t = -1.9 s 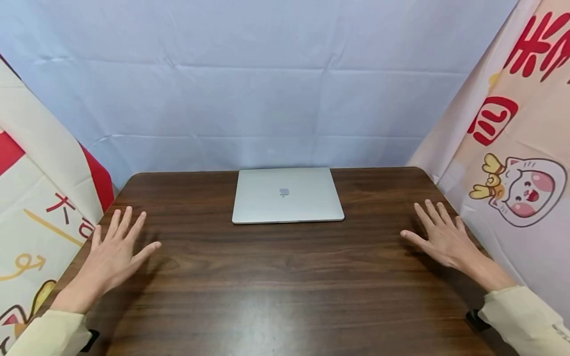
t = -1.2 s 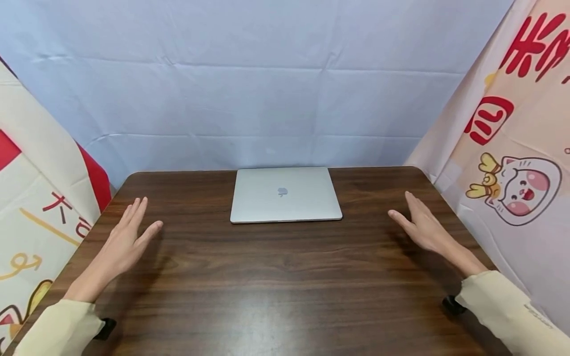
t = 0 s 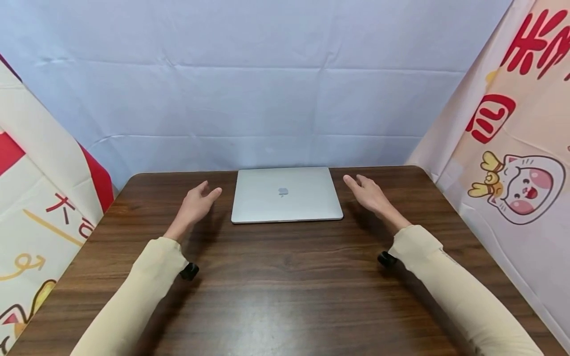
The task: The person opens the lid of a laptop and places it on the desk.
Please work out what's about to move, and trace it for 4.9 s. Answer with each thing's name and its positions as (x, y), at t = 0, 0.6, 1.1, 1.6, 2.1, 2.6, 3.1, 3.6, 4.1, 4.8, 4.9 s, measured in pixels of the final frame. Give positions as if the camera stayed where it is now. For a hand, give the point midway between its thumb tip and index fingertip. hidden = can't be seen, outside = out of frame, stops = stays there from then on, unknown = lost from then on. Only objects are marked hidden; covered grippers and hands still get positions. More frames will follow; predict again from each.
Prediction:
silver laptop: (286, 195) (286, 195) (286, 195) (286, 195) (285, 195) (286, 195) (285, 195) (288, 201) (288, 207) (285, 227) (286, 231)
left hand: (220, 184) (231, 180) (239, 180) (242, 182) (246, 186) (246, 187) (244, 188) (245, 192) (241, 198) (235, 216) (233, 220)

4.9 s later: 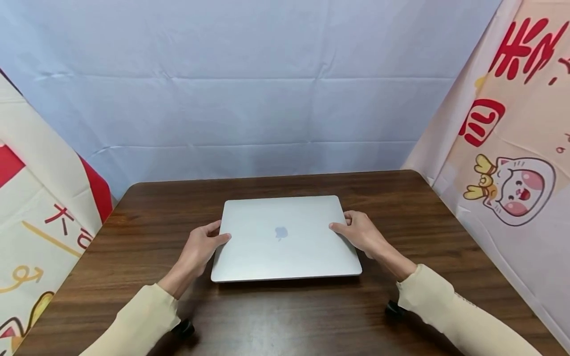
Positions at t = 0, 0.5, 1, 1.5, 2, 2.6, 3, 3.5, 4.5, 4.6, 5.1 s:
silver laptop: (284, 237) (286, 256) (286, 269) (287, 275) stops
left hand: (232, 227) (234, 244) (233, 256) (233, 262) (234, 265) (232, 266) (232, 267) (234, 271) (243, 299) (244, 301) (246, 304)
right hand: (342, 221) (348, 243) (347, 255) (348, 257) (350, 258) (349, 259) (350, 260) (342, 264) (311, 299) (308, 303) (302, 310)

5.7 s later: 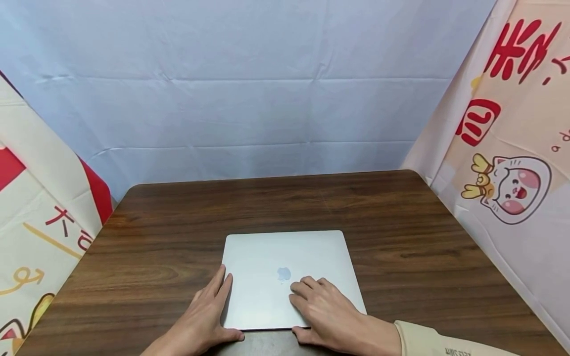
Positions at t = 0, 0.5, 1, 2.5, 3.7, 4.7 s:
silver laptop: (287, 279) (287, 278) (287, 275) (287, 273) (287, 259) (287, 247)
left hand: (246, 303) (245, 303) (243, 295) (237, 297) stops
right hand: (299, 315) (305, 319) (306, 314) (306, 293) (297, 206) (292, 167)

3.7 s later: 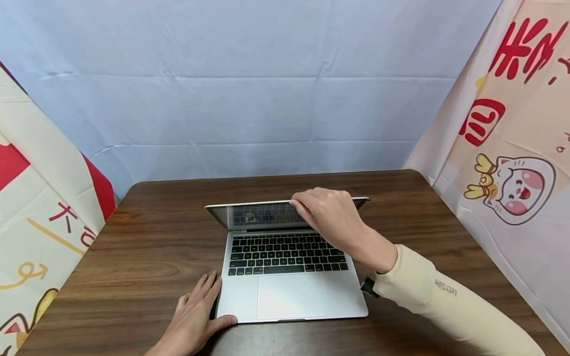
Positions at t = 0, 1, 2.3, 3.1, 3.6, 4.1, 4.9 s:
silver laptop: (289, 257) (288, 245) (288, 240) stops
right hand: (299, 205) (294, 166) (292, 155) (292, 153) (293, 155) (297, 152) (304, 152)

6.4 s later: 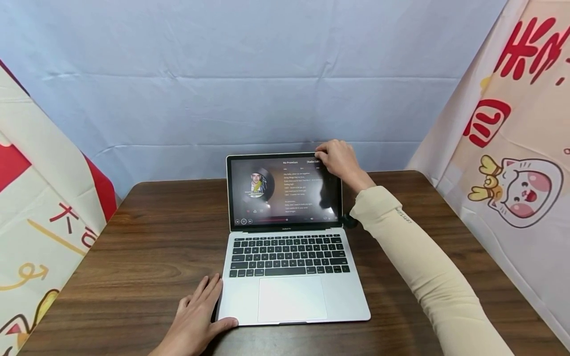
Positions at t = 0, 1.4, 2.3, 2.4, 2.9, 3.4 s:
right hand: (322, 152) (335, 151) (339, 151) (339, 151) (343, 150) (344, 150)

